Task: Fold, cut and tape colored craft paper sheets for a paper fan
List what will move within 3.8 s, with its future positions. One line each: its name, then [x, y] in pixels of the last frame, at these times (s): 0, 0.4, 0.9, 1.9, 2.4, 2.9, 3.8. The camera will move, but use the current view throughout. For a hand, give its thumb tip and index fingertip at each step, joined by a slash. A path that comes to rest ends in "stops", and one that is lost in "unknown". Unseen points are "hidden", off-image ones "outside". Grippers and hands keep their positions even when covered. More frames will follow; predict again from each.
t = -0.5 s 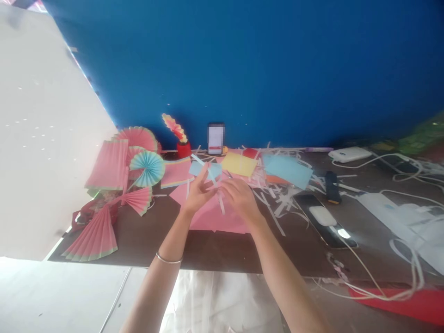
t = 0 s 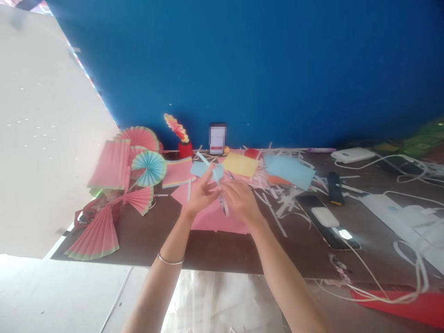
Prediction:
right hand: [225, 192]/[218, 188] [229, 186]/[222, 184] [228, 182]/[221, 180] [218, 173]/[216, 175] [218, 171]/[217, 174] [218, 168]/[218, 170] [218, 167]/[217, 169]

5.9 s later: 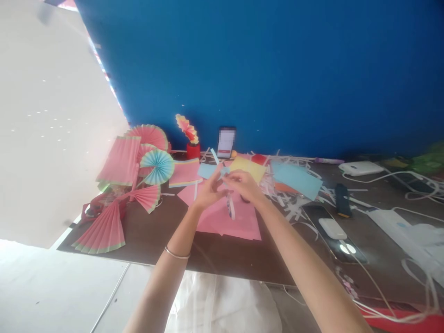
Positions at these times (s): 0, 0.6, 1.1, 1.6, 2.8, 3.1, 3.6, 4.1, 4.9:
roll of white tape: [230, 206] [229, 203] [228, 200] hidden hidden hidden [237, 197] stops
narrow light blue paper strip: [219, 166] [216, 163] [211, 161] [210, 172] [219, 184] [219, 185] [225, 186] hidden hidden
left hand: [234, 191]/[222, 160] [232, 189]/[219, 160] [225, 180]/[215, 160] [223, 184]/[225, 171] [225, 191]/[229, 193] [226, 190]/[230, 195] [231, 188]/[238, 188] [227, 188]/[235, 187] [227, 188]/[233, 190]
right hand: [222, 176]/[223, 184] [229, 183]/[229, 187] [223, 185]/[223, 189] [233, 188]/[229, 189] [235, 191]/[231, 192] [236, 192]/[231, 193] [249, 188]/[242, 188] [252, 186]/[238, 189] [249, 188]/[251, 202]

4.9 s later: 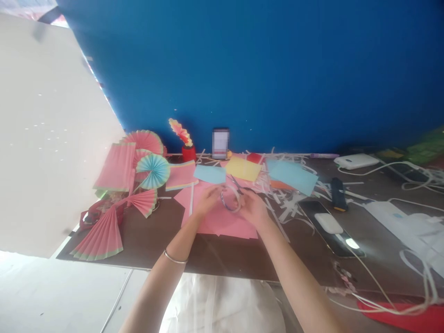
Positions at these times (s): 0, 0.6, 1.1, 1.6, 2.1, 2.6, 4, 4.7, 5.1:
roll of white tape: [231, 199] [191, 175] [174, 192] stops
black-handled scissors: [237, 186] [237, 186] [237, 186] [237, 186] [252, 185] [253, 189] stops
pink paper sheet: [223, 218] [223, 218] [223, 218] [223, 218] [231, 213] [225, 214] stops
left hand: [221, 189]/[227, 190] [232, 194]/[239, 198] [223, 201]/[228, 197] [214, 196]/[214, 198] [218, 200]/[220, 205] [211, 185]/[215, 189] [211, 187]/[208, 187] [210, 187]/[209, 188] [205, 184]/[203, 187]
right hand: [242, 187]/[244, 201] [192, 185]/[185, 181] [218, 179]/[215, 175] [233, 172]/[229, 169] [249, 194]/[240, 188] [213, 203]/[211, 194] [230, 195]/[229, 195] [228, 198]/[226, 192] [230, 193]/[231, 191]

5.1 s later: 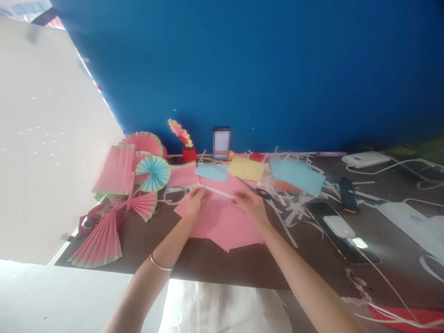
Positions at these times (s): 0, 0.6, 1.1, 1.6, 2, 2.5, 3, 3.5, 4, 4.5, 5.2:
narrow light blue paper strip: [218, 192] [215, 194] [235, 183] [227, 192] [226, 200] [227, 200] [227, 201] [212, 199] [216, 202] [250, 209] [246, 207]
pink paper sheet: [223, 219] [223, 219] [223, 219] [223, 219] [223, 219] [223, 219] [223, 219] [223, 219] [223, 219] [223, 219] [236, 219]
white tape backing strip: hidden hidden hidden hidden hidden hidden [237, 197] [241, 193] [271, 195] stops
left hand: [206, 186]/[204, 189] [205, 184]/[203, 181] [229, 207]/[232, 207] [227, 203]/[230, 205] [224, 204]/[230, 204] [223, 206]/[230, 204] [224, 207]/[229, 206] [212, 200]/[207, 202] [213, 198]/[210, 203] [207, 189]/[213, 195] [217, 199]/[214, 201]
right hand: [233, 195]/[233, 193] [226, 205]/[227, 206] [233, 197]/[239, 205] [230, 198]/[232, 195] [231, 203]/[223, 203] [231, 203]/[225, 204] [242, 194]/[239, 196] [285, 187]/[282, 186] [249, 192]/[250, 181] [248, 189]/[247, 193] [242, 191]/[243, 193]

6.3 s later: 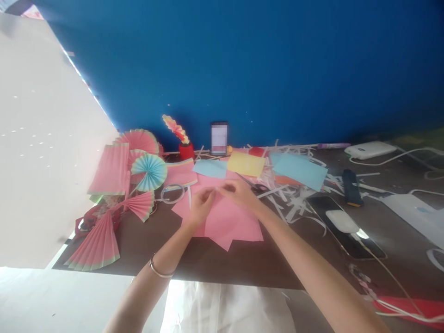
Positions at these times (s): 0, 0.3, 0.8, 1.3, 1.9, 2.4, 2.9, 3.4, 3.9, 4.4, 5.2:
right hand: [218, 187]/[221, 195] [218, 187]/[225, 195] [218, 188]/[225, 196] [219, 188]/[223, 196] [221, 189]/[224, 196] [220, 189]/[224, 197] [218, 189]/[222, 196] [219, 189]/[221, 196] [220, 189]/[221, 196] [221, 187]/[218, 187] [218, 187]/[218, 191]

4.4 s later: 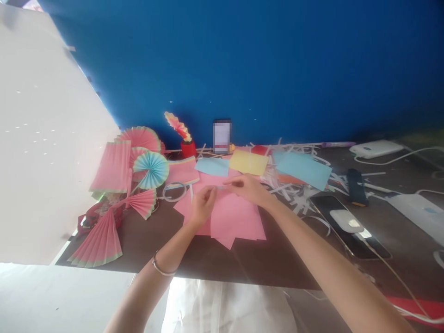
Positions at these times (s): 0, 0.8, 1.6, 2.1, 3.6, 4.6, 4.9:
left hand: [216, 189]/[219, 191] [217, 189]/[218, 190] [213, 185]/[210, 190] [213, 185]/[210, 189] [220, 188]/[219, 183] [216, 185]/[215, 180] [214, 184]/[211, 177]
right hand: [224, 186]/[221, 185] [221, 185]/[220, 190] [226, 188]/[225, 186] [224, 187]/[225, 188] [228, 191]/[228, 183] [234, 185]/[228, 185] [231, 186]/[227, 189]

